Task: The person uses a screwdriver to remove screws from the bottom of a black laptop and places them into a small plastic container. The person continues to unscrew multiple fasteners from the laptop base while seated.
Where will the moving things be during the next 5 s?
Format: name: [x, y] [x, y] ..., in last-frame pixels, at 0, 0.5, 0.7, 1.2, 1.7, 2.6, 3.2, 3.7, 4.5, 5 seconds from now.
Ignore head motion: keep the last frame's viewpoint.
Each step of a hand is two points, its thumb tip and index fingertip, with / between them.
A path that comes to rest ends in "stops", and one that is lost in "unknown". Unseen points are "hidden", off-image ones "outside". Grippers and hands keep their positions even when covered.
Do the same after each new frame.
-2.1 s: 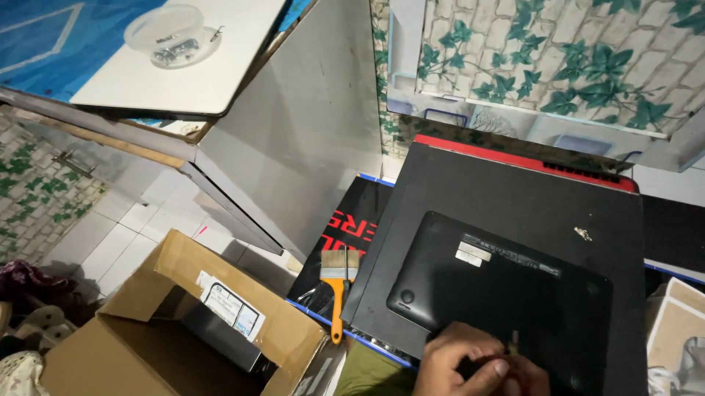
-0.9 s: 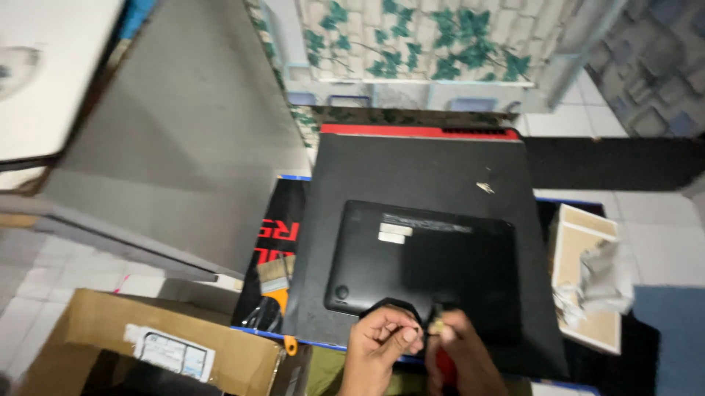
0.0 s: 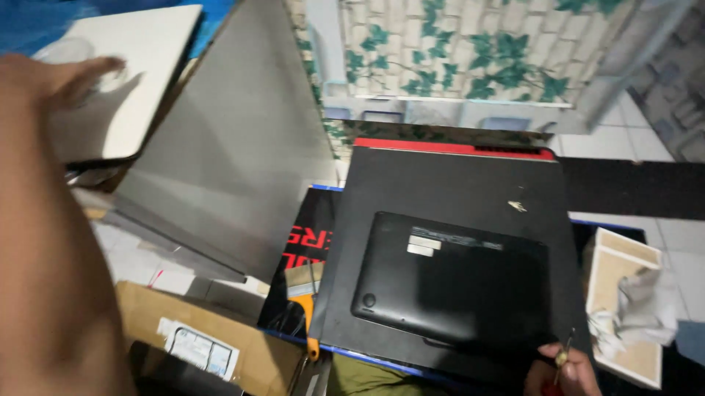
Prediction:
red and black screwdriver: [554, 379] [572, 364] [539, 341] [522, 307] [520, 294] [491, 248] [518, 271] [531, 282] [526, 275] [520, 267]
clear plastic container of screws: [83, 66] [381, 234] [464, 307] [469, 317] [473, 315] [476, 309] [474, 309] [473, 302] [468, 296] [467, 294]
clear round plastic lid: [66, 52] [391, 230] [470, 304] [471, 313] [475, 312] [478, 304] [477, 304] [475, 297] [472, 291] [470, 291]
left hand: [116, 59]/[52, 77] [385, 280]/[344, 190] [467, 346]/[452, 269] [485, 304]/[461, 280] [484, 289]/[461, 280] [482, 286]/[457, 272] [485, 287]/[459, 272] [478, 276]/[457, 269] [504, 278]/[491, 271] [497, 276]/[478, 264]
right hand: [569, 368]/[541, 350] [540, 346]/[536, 352] [509, 324]/[497, 324] [491, 302]/[491, 301] [494, 297]/[505, 301] [479, 274]/[489, 267] [489, 288]/[498, 280] [497, 303]/[512, 292] [494, 296]/[510, 285] [490, 290]/[502, 276]

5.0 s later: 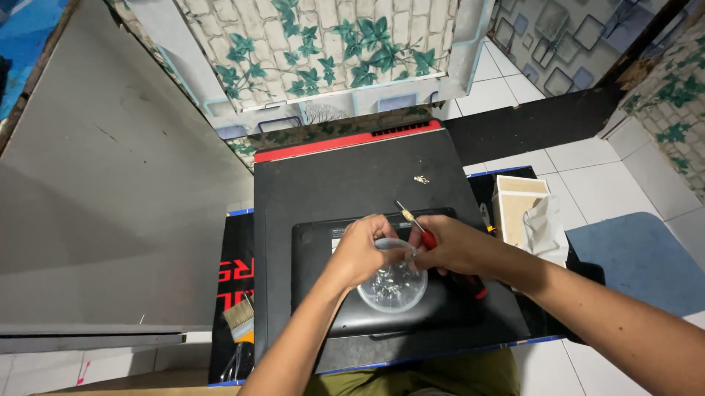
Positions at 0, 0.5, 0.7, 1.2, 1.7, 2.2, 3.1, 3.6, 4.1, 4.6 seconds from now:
red and black screwdriver: [428, 239] [448, 248] [466, 246] [478, 251] [486, 332] [440, 383] outside outside outside outside
clear plastic container of screws: [392, 279] [399, 274] [415, 269] [423, 269] [427, 368] outside outside outside stops
clear round plastic lid: [392, 276] [399, 270] [415, 266] [423, 266] [427, 364] outside outside outside stops
left hand: [411, 254]/[392, 249] [340, 249]/[354, 240] [338, 268]/[363, 240] [359, 276]/[377, 245] [373, 353]/[403, 340] outside/[421, 361] outside outside outside outside
right hand: [409, 269]/[416, 252] [424, 265]/[431, 259] [437, 261]/[441, 255] [447, 259]/[449, 256] [454, 352]/[453, 343] outside outside outside outside outside

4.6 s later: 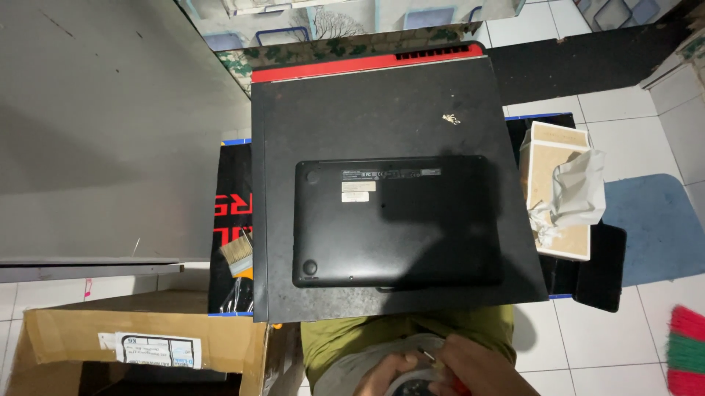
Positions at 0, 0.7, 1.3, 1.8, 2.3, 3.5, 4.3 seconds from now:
red and black screwdriver: [454, 381] [408, 354] [407, 370] [451, 375] [457, 378] [453, 374] [526, 224]
clear plastic container of screws: [413, 388] [412, 391] [404, 391] [411, 385] [407, 379] [389, 350] [345, 300]
clear round plastic lid: [413, 386] [412, 388] [404, 389] [411, 382] [406, 376] [396, 351] [471, 218]
left hand: [411, 370]/[425, 375] [429, 394]/[430, 365] unknown
right hand: [429, 384]/[434, 370] [413, 390]/[416, 360] [413, 386]/[413, 363] [428, 388]/[433, 371] [424, 378]/[443, 376] [414, 360]/[429, 334] [489, 211]/[496, 227]

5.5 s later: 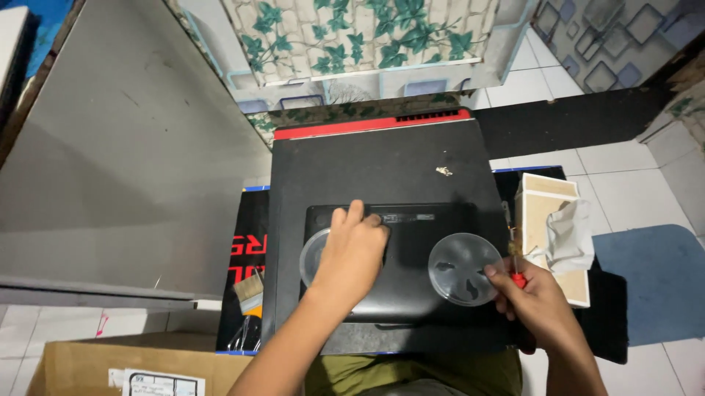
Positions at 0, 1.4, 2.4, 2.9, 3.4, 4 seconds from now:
red and black screwdriver: [519, 280] [520, 277] hidden hidden [500, 275] [510, 175]
clear plastic container of screws: [317, 259] hidden hidden hidden [321, 268] [283, 191]
clear round plastic lid: [465, 268] [466, 258] hidden hidden [433, 271] [459, 157]

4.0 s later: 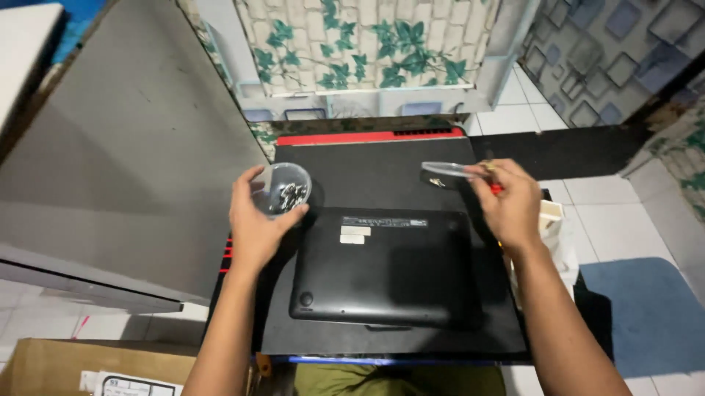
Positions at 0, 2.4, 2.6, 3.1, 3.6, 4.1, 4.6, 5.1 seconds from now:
red and black screwdriver: [496, 187] outside [571, 368] [643, 358] [574, 324] [560, 315] [545, 325] [532, 319]
clear plastic container of screws: [283, 190] [301, 174] stops
clear round plastic lid: [449, 169] [427, 184] stops
left hand: [303, 208]/[262, 169] [271, 374]/[275, 375] [298, 348]/[302, 371] [413, 327]/[400, 320] [407, 321]/[398, 321] stops
right hand: [473, 177]/[468, 167] outside/[472, 394] [583, 382]/[574, 374] [678, 384]/[697, 352] [573, 320]/[586, 305] [555, 309]/[546, 302] [532, 324]/[547, 313] [518, 330]/[511, 314]

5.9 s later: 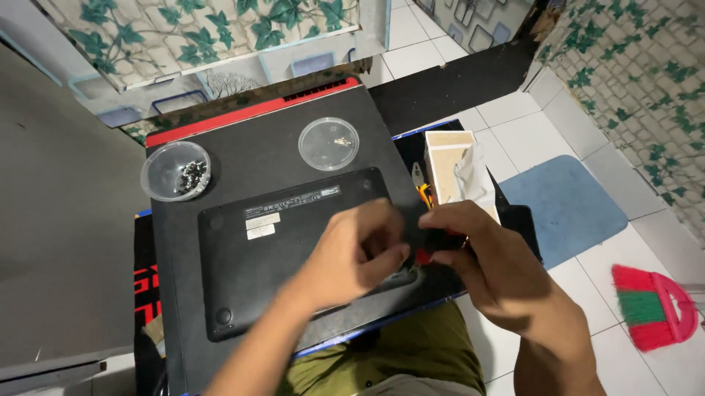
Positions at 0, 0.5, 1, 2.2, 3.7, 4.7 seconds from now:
red and black screwdriver: [434, 246] [432, 242] [422, 242] [434, 251] [461, 250] [448, 255]
left hand: [400, 255]/[390, 248] [424, 269]/[425, 252] [419, 271]/[420, 261] [429, 277]/[429, 248] [382, 235]/[390, 200] [405, 228]/[406, 231]
right hand: [446, 248]/[431, 221] [457, 229]/[426, 203] [445, 241]/[407, 232] [464, 246]/[447, 235] [482, 223]/[487, 233] [482, 259]/[490, 239]

